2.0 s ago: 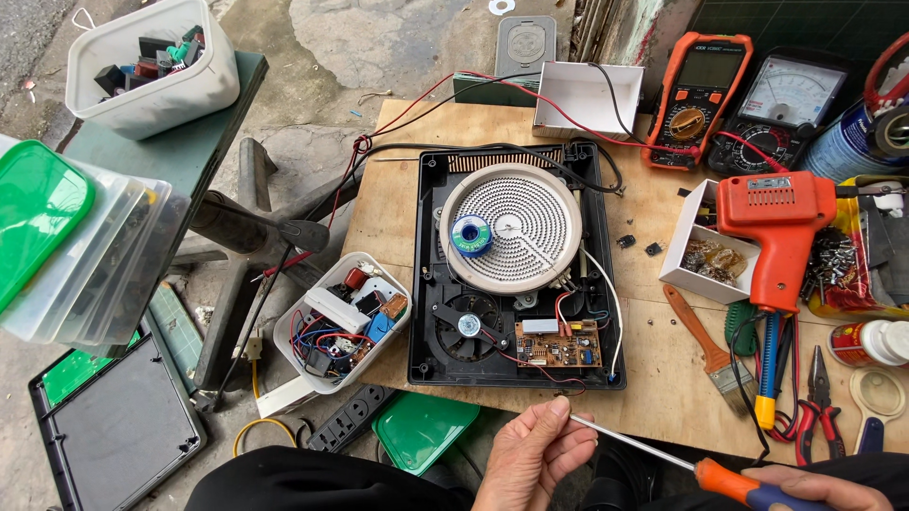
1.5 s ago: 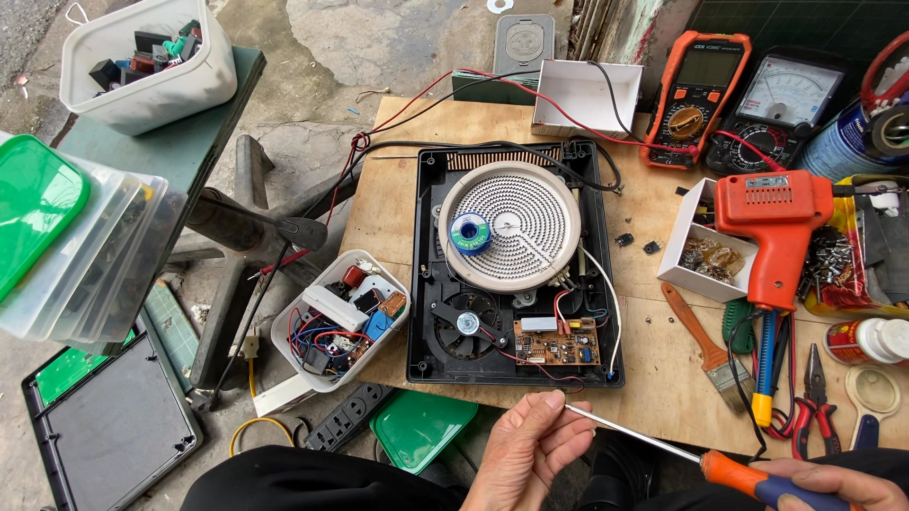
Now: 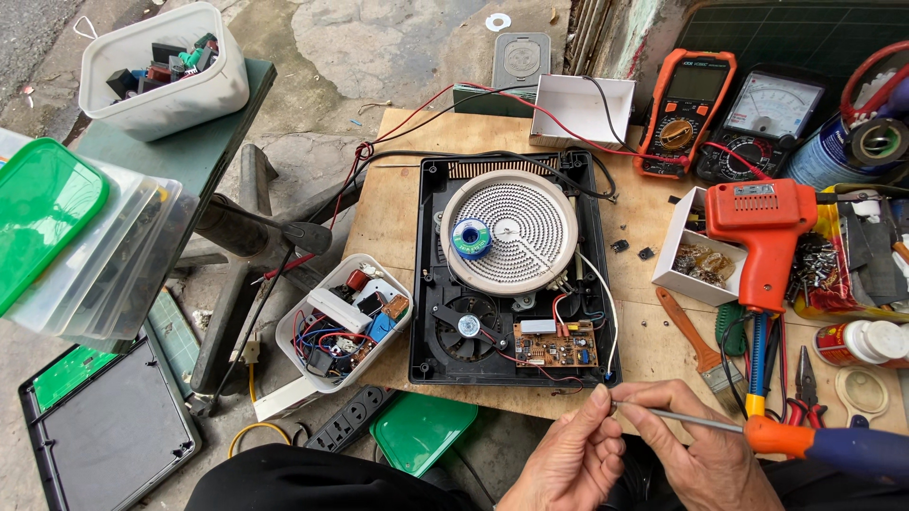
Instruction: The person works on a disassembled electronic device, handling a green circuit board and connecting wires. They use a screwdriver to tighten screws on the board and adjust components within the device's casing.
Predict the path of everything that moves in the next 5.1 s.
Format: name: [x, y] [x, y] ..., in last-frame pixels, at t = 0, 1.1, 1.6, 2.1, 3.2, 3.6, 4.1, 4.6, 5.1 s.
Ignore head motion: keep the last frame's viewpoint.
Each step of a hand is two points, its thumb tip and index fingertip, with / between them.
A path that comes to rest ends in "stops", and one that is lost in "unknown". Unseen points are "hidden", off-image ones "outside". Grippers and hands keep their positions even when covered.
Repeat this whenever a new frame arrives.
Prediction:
orange and blue screwdriver: [756, 433] [632, 338] [661, 333] [664, 329] [628, 332] [633, 340] [625, 349] [614, 341] [632, 354]
left hand: [602, 389]/[626, 392] [549, 361]/[544, 316] [542, 334]/[534, 312] [541, 332]/[540, 315] [542, 330]/[540, 318] [541, 332]/[539, 317] [538, 337]/[535, 312] [635, 368]/[611, 355] [624, 371]/[633, 335]
right hand: [632, 415]/[623, 407] [594, 357]/[602, 363] [608, 350]/[615, 353] [606, 349]/[614, 355] [592, 354]/[601, 358] [593, 356]/[600, 360] [591, 361]/[601, 360] [611, 373]/[622, 382] [639, 363]/[622, 323]

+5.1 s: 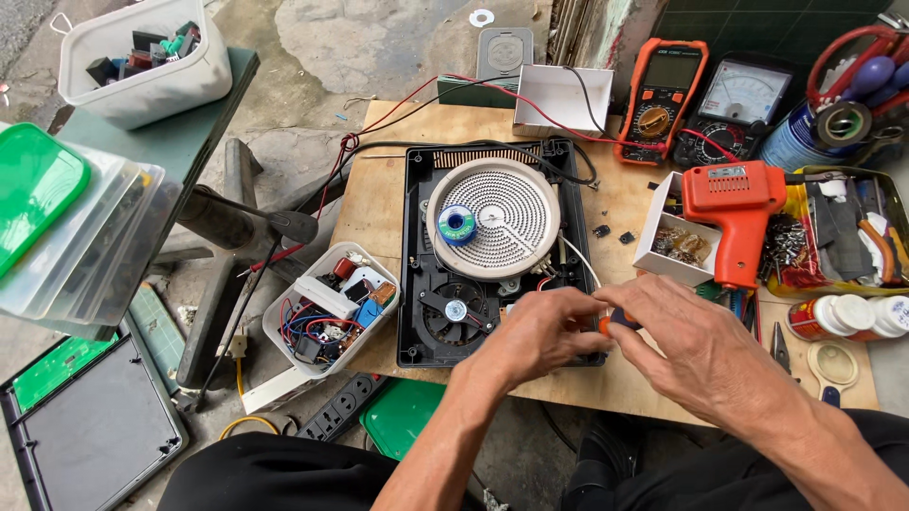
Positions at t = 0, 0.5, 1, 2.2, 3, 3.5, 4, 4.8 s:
orange and blue screwdriver: [608, 325] [609, 326] [627, 323] [626, 322] [628, 322] [618, 324] [681, 299] [722, 285]
left hand: [601, 343]/[610, 310] [521, 347]/[519, 289] [521, 349]/[523, 304] [514, 348]/[507, 294] [513, 345]/[497, 298] [513, 344]/[495, 295] [514, 344]/[489, 292] [546, 336]/[538, 304]
right hand: [614, 332]/[597, 294] [602, 331]/[607, 312] [601, 324]/[622, 302] [613, 316]/[628, 304] [608, 324]/[625, 295] [601, 325]/[611, 302] [691, 295]/[710, 261] [729, 290]/[744, 269]

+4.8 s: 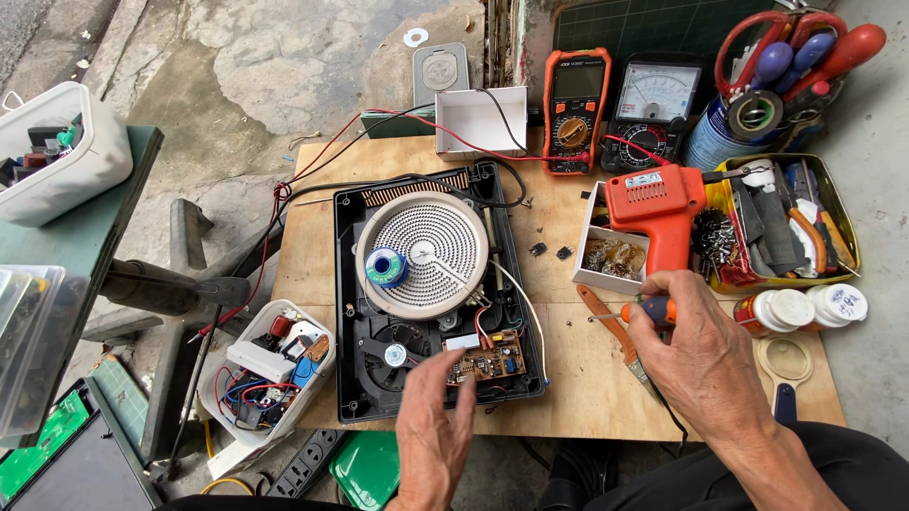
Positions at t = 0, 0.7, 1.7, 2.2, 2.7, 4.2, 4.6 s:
orange and blue screwdriver: [632, 312] [675, 337] [644, 386] [622, 390] [581, 405] [466, 320] [462, 326]
left hand: [470, 381]/[459, 349] [559, 383]/[556, 351] [474, 370]/[492, 357] [452, 376]/[471, 372] [448, 378]/[469, 369] [453, 394]/[445, 396] [453, 383]/[443, 397]
right hand: [639, 316]/[650, 294] [697, 333]/[717, 320] [700, 367]/[706, 359] [679, 376]/[679, 363] [617, 405]/[636, 389] [486, 315]/[489, 294] [484, 321]/[485, 300]

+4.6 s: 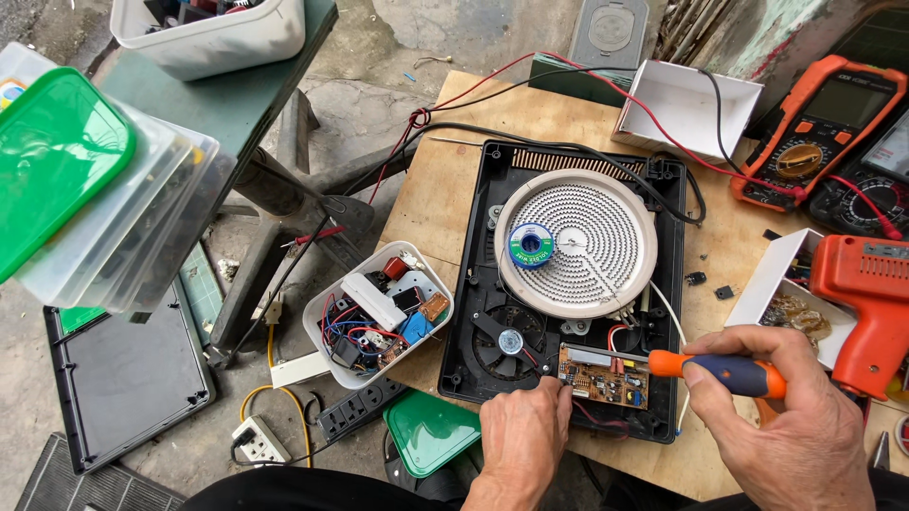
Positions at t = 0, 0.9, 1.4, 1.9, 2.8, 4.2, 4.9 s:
orange and blue screwdriver: [662, 363] [667, 358] [652, 356] [645, 354] [621, 357] [600, 363] [611, 352]
right hand: [697, 369]/[709, 346] [701, 363]/[717, 342] [685, 365]/[695, 342] [674, 362]/[685, 337] [645, 371]/[643, 348] [597, 367]/[620, 342] [613, 361]/[620, 330]

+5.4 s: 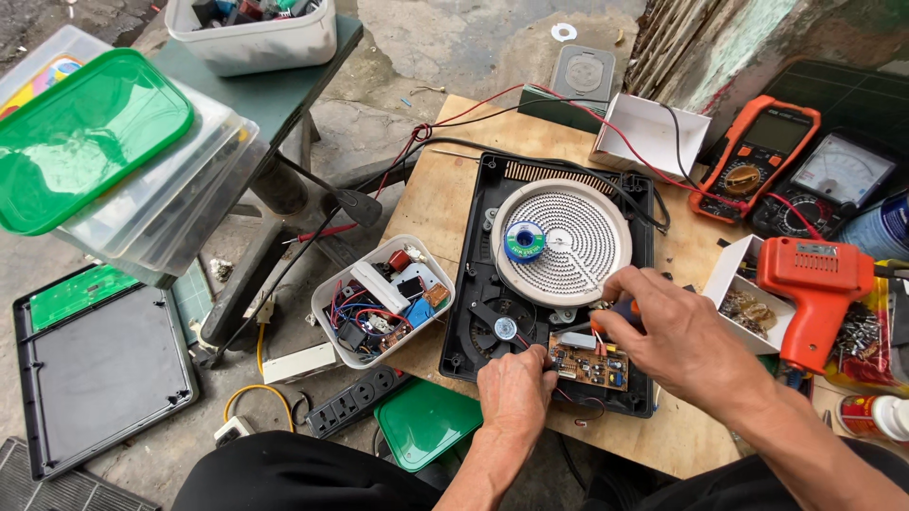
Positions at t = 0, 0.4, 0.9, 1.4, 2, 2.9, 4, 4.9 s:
orange and blue screwdriver: [605, 318] [609, 318] [613, 319] [622, 312] [616, 314] [797, 352] [790, 433] [676, 495]
thin red and black fan wire: [558, 393] [560, 391] [560, 389] [562, 388] [562, 394] [567, 391] [582, 383] [582, 383]
left hand: [547, 377]/[541, 368] [550, 375]/[543, 366] [552, 375]/[544, 367] [552, 375]/[542, 371] [554, 375]/[545, 372] [566, 374]/[556, 376] [638, 396]/[649, 388] [593, 439]/[590, 446]
right hand: [598, 316]/[610, 304] [602, 316]/[617, 303] [598, 310]/[628, 302] [599, 315]/[612, 294] [607, 313]/[615, 296] [800, 348]/[817, 344] [835, 429]/[860, 440] outside/[730, 502]

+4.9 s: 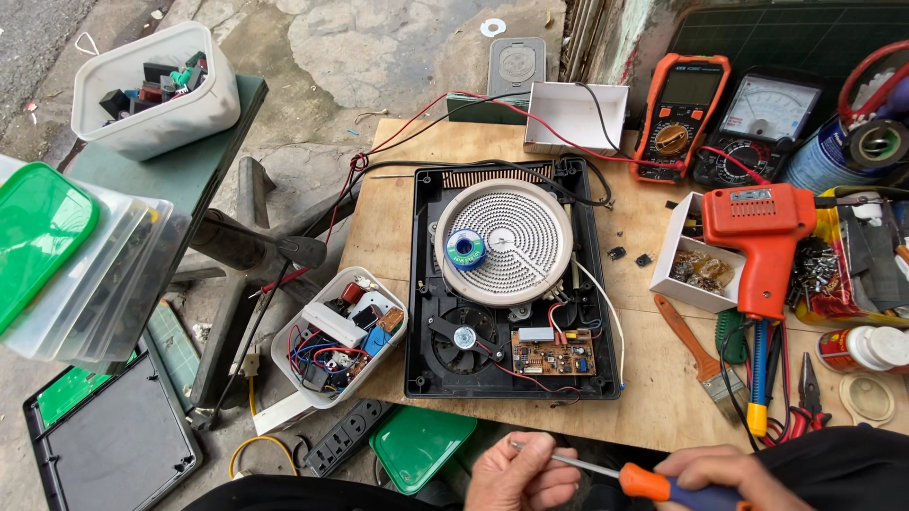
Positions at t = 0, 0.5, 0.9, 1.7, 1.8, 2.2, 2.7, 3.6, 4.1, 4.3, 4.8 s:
orange and blue screwdriver: [633, 480] [645, 477] [632, 472] [605, 487] [602, 489] [614, 467] [628, 454] [627, 377] [596, 384] [570, 383] [553, 378]
thin red and black fan wire: [533, 380] [533, 380] [533, 380] [533, 380] [533, 380] [533, 380] [533, 380] [520, 379] [490, 397] stops
left hand: [549, 437]/[550, 444] [507, 406]/[518, 408] [494, 400]/[509, 397] [494, 405]/[509, 406] [492, 404]/[505, 404] [496, 394]/[515, 387] [491, 394]/[527, 388] [552, 415]/[550, 384] [496, 435]/[494, 444] [494, 435]/[495, 435] [507, 442]/[503, 427]
right hand: outside/[684, 478] [708, 503]/[712, 496] [689, 503]/[694, 490] unknown

